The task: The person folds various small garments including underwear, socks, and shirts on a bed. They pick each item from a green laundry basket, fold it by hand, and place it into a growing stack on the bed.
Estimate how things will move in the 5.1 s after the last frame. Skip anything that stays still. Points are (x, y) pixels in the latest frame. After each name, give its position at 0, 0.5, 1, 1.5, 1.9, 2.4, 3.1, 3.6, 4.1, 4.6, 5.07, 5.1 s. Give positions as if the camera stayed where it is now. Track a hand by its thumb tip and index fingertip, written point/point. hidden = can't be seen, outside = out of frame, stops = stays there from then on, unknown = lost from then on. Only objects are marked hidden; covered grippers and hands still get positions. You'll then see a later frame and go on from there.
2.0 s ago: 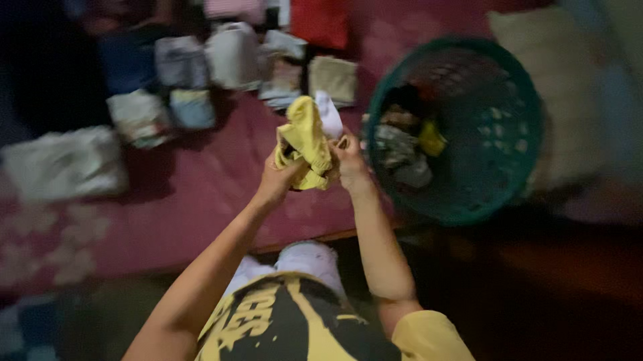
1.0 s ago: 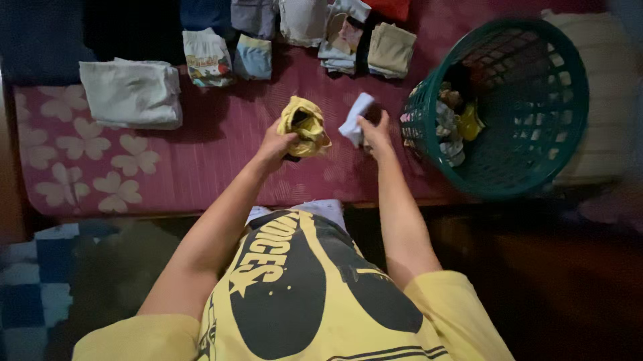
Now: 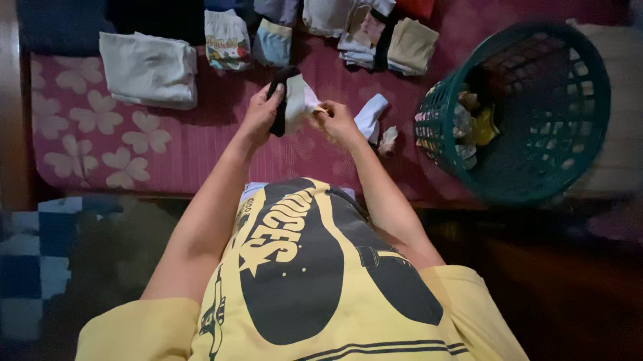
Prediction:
yellow underwear: (297, 127) (264, 129) stops
short off-white sock with black sole: (293, 100) (312, 95) (341, 94) (323, 113) (318, 128) (328, 119) (348, 112) (374, 91) (393, 58) (360, 38) hidden hidden
small bunch of folded patterned socks: (368, 27) (368, 27) (368, 27) (368, 27) (368, 27) (368, 27) (368, 27) (368, 27) (370, 32) (334, 78) (369, 38) (367, 42)
left hand: (280, 86)/(289, 83) (317, 112)/(314, 101) (322, 133)/(325, 125) (282, 86)/(315, 107) (321, 111)/(326, 101) (315, 100)/(331, 107) (339, 131)/(349, 104) (361, 48)/(350, 52) (369, 36)/(361, 44) (328, 86)/(321, 77) (369, 46)/(345, 38) (369, 49)/(341, 41)
right hand: (316, 114)/(315, 108) (324, 89)/(326, 86) (383, 41)/(373, 48) (333, 138)/(327, 125) (331, 174)/(323, 166) (344, 94)/(344, 90) (369, 98)/(363, 94) (400, 83)/(395, 78) (404, 54)/(406, 51) (373, 39)/(389, 32) (369, 55)/(379, 49) (367, 58)/(378, 51)

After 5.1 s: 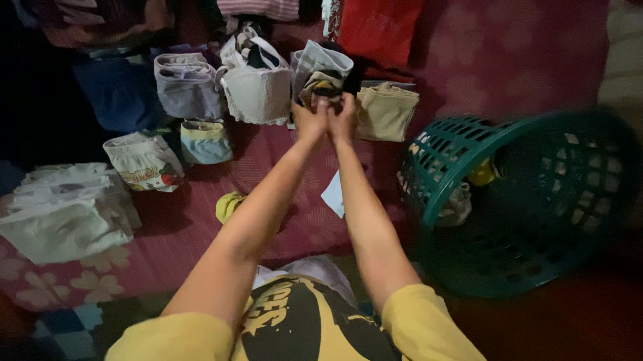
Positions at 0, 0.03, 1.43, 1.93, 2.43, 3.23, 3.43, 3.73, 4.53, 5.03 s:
long white sock with black sole: (334, 195) (334, 195) hidden (272, 181) (269, 212) (260, 295) (269, 316) (267, 302) (305, 254) (336, 221)
small bunch of folded patterned socks: (323, 90) (322, 93) hidden hidden hidden (317, 104) stops
left hand: (325, 97)/(295, 91) (326, 100)/(291, 95) (278, 198)/(269, 180) outside (296, 319)/(288, 297) (223, 226)/(275, 227) (261, 220)/(275, 213) (239, 221)/(255, 207) (308, 256)/(314, 241) (332, 244)/(299, 202)
right hand: (328, 102)/(340, 90) (328, 103)/(339, 91) (319, 198)/(322, 191) (288, 191)/(291, 188) (306, 183)/(307, 185) (263, 351)/(260, 351) outside outside (308, 221)/(325, 195) (354, 208)/(338, 198)

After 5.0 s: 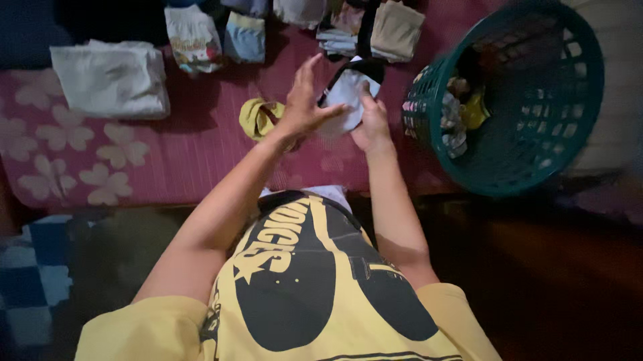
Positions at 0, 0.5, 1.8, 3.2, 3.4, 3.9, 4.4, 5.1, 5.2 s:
long white sock with black sole: (349, 96) (371, 69) (394, 51) (356, 16) stops
beige sock with black sole: (368, 150) (368, 150) (368, 150) (368, 150) (368, 150) (358, 122) (339, 91) (315, 86) (310, 88)
small bunch of folded patterned socks: (348, 17) (353, 19) (361, 8) (332, 91) (334, 86) (339, 76) stops
left hand: (343, 112)/(323, 64) (351, 51)/(335, 26) (347, 21)/outside (330, 64)/(323, 65) (329, 62)/(321, 65) (339, 107)/(332, 77) (331, 100)/(337, 89) (314, 91)/(313, 82) (296, 83)/(293, 79)
right hand: (367, 83)/(352, 82) (390, 47)/(386, 45) (426, 24)/(417, 25) (331, 32)/outside (347, 50)/(362, 34) (365, 109)/(367, 105) (345, 90)/(342, 89) (326, 76)/(334, 75) (322, 81)/(331, 78)

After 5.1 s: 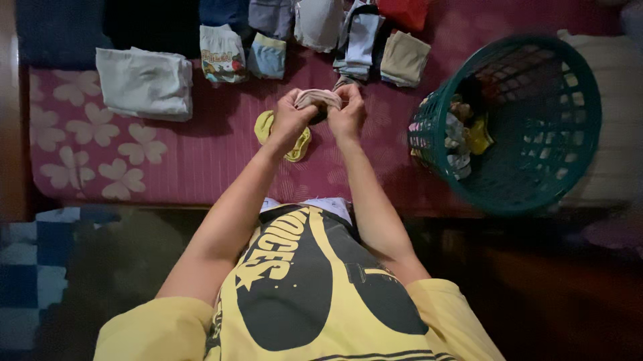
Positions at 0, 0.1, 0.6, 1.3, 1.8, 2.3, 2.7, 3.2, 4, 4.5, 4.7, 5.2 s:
beige sock with black sole: (318, 102) (312, 105) (323, 120) (307, 113) (303, 111) hidden hidden hidden (309, 130) (326, 121) (328, 124) (331, 131)
left hand: (316, 106)/(315, 98) (301, 99)/(298, 95) (314, 94)/(329, 96) (309, 93)/(310, 89) (305, 100)/(320, 87) (296, 96)/(301, 81) (277, 95)/(282, 84) (204, 75)/(233, 78) (312, 87)/(318, 94) (313, 87)/(321, 92) (320, 68)/(333, 73) (336, 80)/(337, 71)
right hand: (327, 94)/(334, 94) (323, 98)/(331, 96) (332, 89)/(322, 90) (351, 92)/(346, 95) (352, 79)/(353, 78) (424, 101)/(426, 97) (432, 73)/(435, 66) (376, 9)/outside (319, 114)/(329, 103) (356, 55)/(353, 53) (337, 62)/(335, 60) (352, 53)/(356, 53)

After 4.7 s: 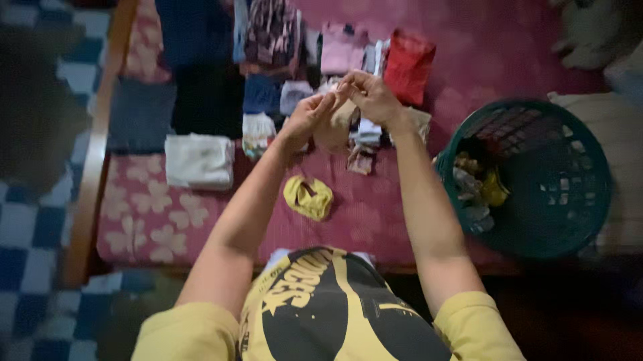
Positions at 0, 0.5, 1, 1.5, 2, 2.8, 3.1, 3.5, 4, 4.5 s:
beige sock with black sole: (336, 118) (335, 125) (355, 108) (341, 129) (355, 141) (352, 156) (353, 170) (360, 156) (377, 160) (381, 163)
left hand: (330, 96)/(341, 101) (344, 104)/(344, 98) (339, 144)/(339, 142) (344, 109)/(347, 110) (352, 149)/(359, 139) (353, 161)/(337, 134) (349, 161)/(345, 155) (355, 150)/(344, 150) (361, 160)/(353, 149) (298, 167)/(293, 161)
right hand: (343, 90)/(341, 90) (354, 81)/(358, 84) (376, 67)/(377, 61) (341, 169)/(336, 163) (355, 128)/(363, 116) (357, 152)/(354, 155) (362, 165)/(358, 165) (372, 153)/(376, 155) (384, 156)/(385, 152) (363, 166)/(372, 165)

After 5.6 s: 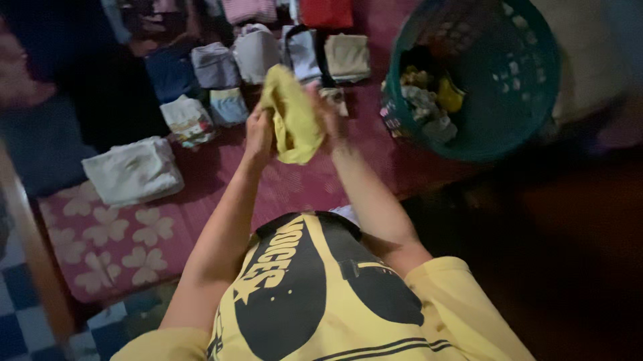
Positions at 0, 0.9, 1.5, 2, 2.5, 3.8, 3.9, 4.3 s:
yellow underwear: (291, 115) (260, 129) (279, 110) (266, 89) (275, 99) (268, 103) (269, 99) (269, 133)
left hand: (270, 105)/(277, 96) (259, 98)/(270, 92) (220, 88)/(225, 74) (238, 115)/(230, 93) (252, 115)/(240, 115) (242, 134)/(234, 128) (233, 118)/(225, 104) (233, 133)/(231, 133)
right hand: (307, 92)/(288, 98) (284, 97)/(283, 105) (332, 68)/(331, 78) (316, 99)/(328, 82) (315, 103)/(322, 92) (324, 109)/(321, 86) (320, 97)/(318, 73) (307, 124)/(311, 100)

